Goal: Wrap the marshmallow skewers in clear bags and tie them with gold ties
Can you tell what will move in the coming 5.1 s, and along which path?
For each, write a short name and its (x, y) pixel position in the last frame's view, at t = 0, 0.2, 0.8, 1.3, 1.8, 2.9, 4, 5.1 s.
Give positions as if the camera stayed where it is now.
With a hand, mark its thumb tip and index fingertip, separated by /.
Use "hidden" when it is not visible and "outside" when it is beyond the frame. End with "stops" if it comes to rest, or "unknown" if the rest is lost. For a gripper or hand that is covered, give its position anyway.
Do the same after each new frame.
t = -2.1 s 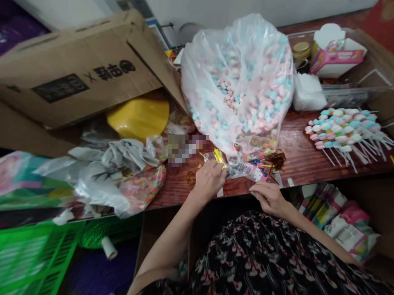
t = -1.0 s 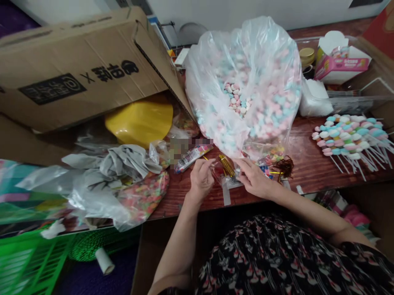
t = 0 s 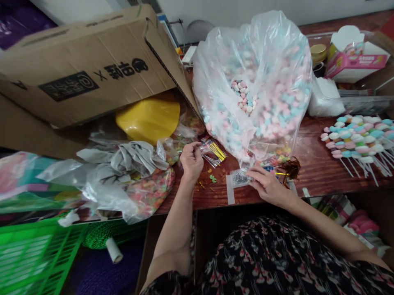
marshmallow skewer: hidden hidden hidden hidden (343, 144) (309, 173) (283, 179) (277, 187)
clear printed wrapper bag: (246, 177) (246, 177) (246, 177) (246, 177) (246, 177) (254, 172) (257, 176) (265, 188)
left hand: (198, 150)/(199, 144) (192, 146)/(192, 142) (199, 156)/(199, 152) (263, 186)/(268, 181) (258, 175)/(265, 170) (260, 174)/(262, 176) (267, 181)/(267, 176) (282, 201)/(275, 197)
right hand: (253, 182)/(243, 177) (252, 184)/(243, 179) (259, 190)/(251, 186) (291, 187)/(282, 184) (367, 166)/(360, 159) (334, 183)/(329, 179) (309, 184)/(301, 182) (297, 191)/(297, 190)

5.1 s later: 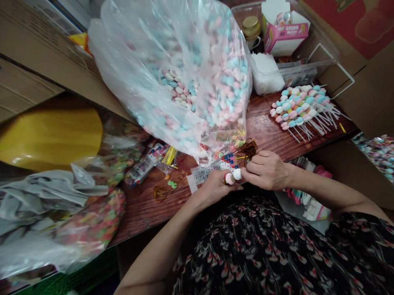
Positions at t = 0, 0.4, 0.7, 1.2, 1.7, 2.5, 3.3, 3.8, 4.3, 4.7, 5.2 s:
marshmallow skewer: (231, 177) (230, 172) (228, 174) (230, 173) (231, 176) (221, 181) (215, 177) (217, 178) (215, 176) (217, 176) (219, 187)
clear printed wrapper bag: (228, 179) (226, 176) (224, 178) (227, 176) (229, 179) (215, 185) (199, 184) (201, 186) (213, 178) (217, 177) (219, 187)
left hand: (241, 188)/(235, 186) (229, 182)/(226, 178) (232, 185)/(228, 181) (235, 186)/(233, 166) (238, 188)/(234, 156) (224, 201)/(218, 192) (208, 199)/(212, 187) (221, 198)/(228, 183) (221, 172)/(222, 173) (223, 163)/(224, 174) (224, 172)/(228, 178)
right hand: (245, 176)/(247, 174) (244, 164)/(244, 165) (243, 167)/(245, 168) (244, 166)/(245, 167) (241, 173)/(244, 173) (241, 177)/(236, 177) (233, 170)/(229, 171) (227, 179)/(227, 180) (233, 166)/(227, 166) (229, 162)/(221, 160) (224, 168)/(224, 172)

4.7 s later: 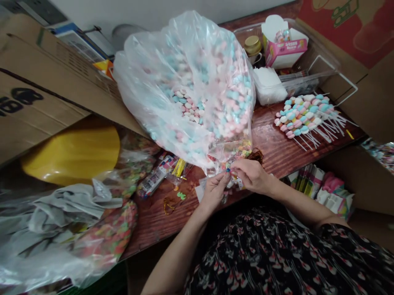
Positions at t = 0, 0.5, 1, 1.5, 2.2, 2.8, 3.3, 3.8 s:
marshmallow skewer: (227, 188) (229, 198) (232, 212) (230, 207) (234, 198) (237, 192) (234, 195) (233, 194)
clear printed wrapper bag: (227, 188) (229, 198) (232, 212) (229, 209) (233, 199) (237, 192) (234, 196) (233, 195)
left hand: (233, 174)/(233, 185) (234, 183)/(237, 189) (244, 199)/(242, 208) (240, 194)/(239, 202) unknown
right hand: (238, 174)/(230, 171) (234, 180)/(234, 183) (247, 191)/(242, 194) (244, 194)/(239, 191) (262, 121)/(258, 122) (265, 122)/(261, 121) (255, 120)/(255, 117) (274, 108)/(268, 109)

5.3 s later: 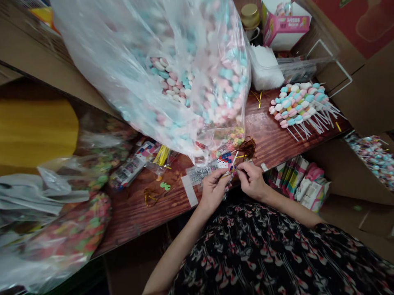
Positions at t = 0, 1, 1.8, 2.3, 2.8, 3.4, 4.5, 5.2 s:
marshmallow skewer: (227, 184) (227, 191) (230, 184) (228, 186) (226, 182) (229, 181) (224, 211) (222, 216)
clear printed wrapper bag: (227, 185) (227, 195) (229, 186) (228, 188) (226, 184) (229, 183) (222, 212) (221, 216)
left hand: (231, 175)/(232, 172) (233, 175)/(234, 177) (234, 175)/(234, 184) (231, 172)/(231, 175) (230, 171)/(230, 172) (230, 174)/(235, 177) (239, 206)/(240, 210) (237, 224)/(234, 222)
right hand: (239, 171)/(237, 175) (238, 180)/(233, 181) (241, 166)/(238, 167) (282, 152)/(282, 149) (276, 153)/(274, 155) (235, 171)/(226, 172) (247, 203)/(241, 204) (245, 217)/(238, 218)

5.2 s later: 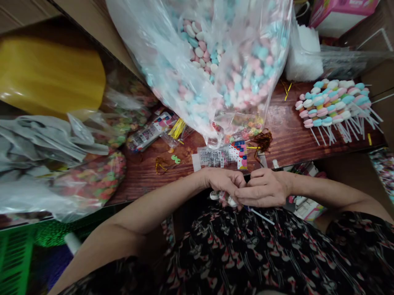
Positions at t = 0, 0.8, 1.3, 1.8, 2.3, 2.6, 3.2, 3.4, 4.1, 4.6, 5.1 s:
marshmallow skewer: (226, 199) (222, 198) (223, 199) (224, 204) (224, 204) (225, 202) (234, 196) (234, 194) (236, 191) (243, 182) (238, 184)
clear printed wrapper bag: (225, 199) (221, 198) (222, 199) (223, 204) (223, 205) (224, 202) (235, 197) (235, 195) (236, 191) (243, 182) (238, 184)
gold twist tie: hidden hidden hidden (236, 201) (237, 202) (237, 198) (238, 190) (238, 192) (244, 193) (245, 186) (245, 180)
left hand: (241, 210)/(237, 208) (236, 209)/(237, 202) (234, 209)/(249, 192) (234, 203)/(254, 178) (235, 203)/(253, 180) (235, 201)/(255, 171) (237, 193)/(254, 159) (237, 193)/(252, 158) (243, 197)/(247, 186) (243, 187)/(248, 184) (245, 184)/(243, 184)
right hand: (249, 206)/(242, 205) (245, 206)/(241, 204) (245, 204)/(239, 203) (241, 204)/(240, 205) (244, 207)/(237, 207) (241, 202)/(241, 201) (244, 192)/(244, 197) (244, 193)/(243, 195) (247, 193)/(248, 191) (246, 181)/(247, 182) (253, 173)/(251, 180)

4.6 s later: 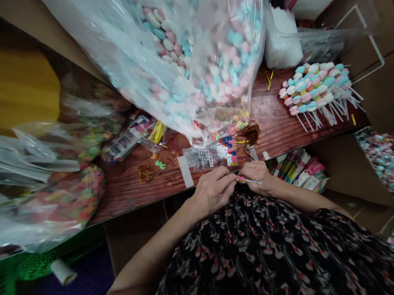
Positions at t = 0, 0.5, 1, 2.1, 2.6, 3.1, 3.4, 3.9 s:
marshmallow skewer: (234, 179) (229, 182) (221, 176) (226, 182) (224, 167) (225, 164) (199, 192) (136, 246)
clear printed wrapper bag: (234, 179) (229, 182) (221, 179) (226, 185) (224, 167) (226, 163) (199, 195) (136, 246)
gold twist tie: (236, 183) (236, 177) (226, 162) (229, 162) (228, 157) (208, 167) (195, 173) (144, 236)
left hand: (234, 184)/(240, 180) (235, 181)/(234, 182) (224, 163)/(221, 160) (228, 163)/(225, 162) (226, 176)/(224, 161) (207, 172)/(185, 138) (203, 188)/(204, 175) (140, 250)/(148, 241)
right hand: (237, 177)/(239, 179) (244, 169)/(242, 176) (232, 165)/(233, 173) (236, 163)/(230, 163) (233, 159)/(232, 163) (212, 174)/(213, 173) (204, 176)/(201, 175) (209, 192)/(207, 196)

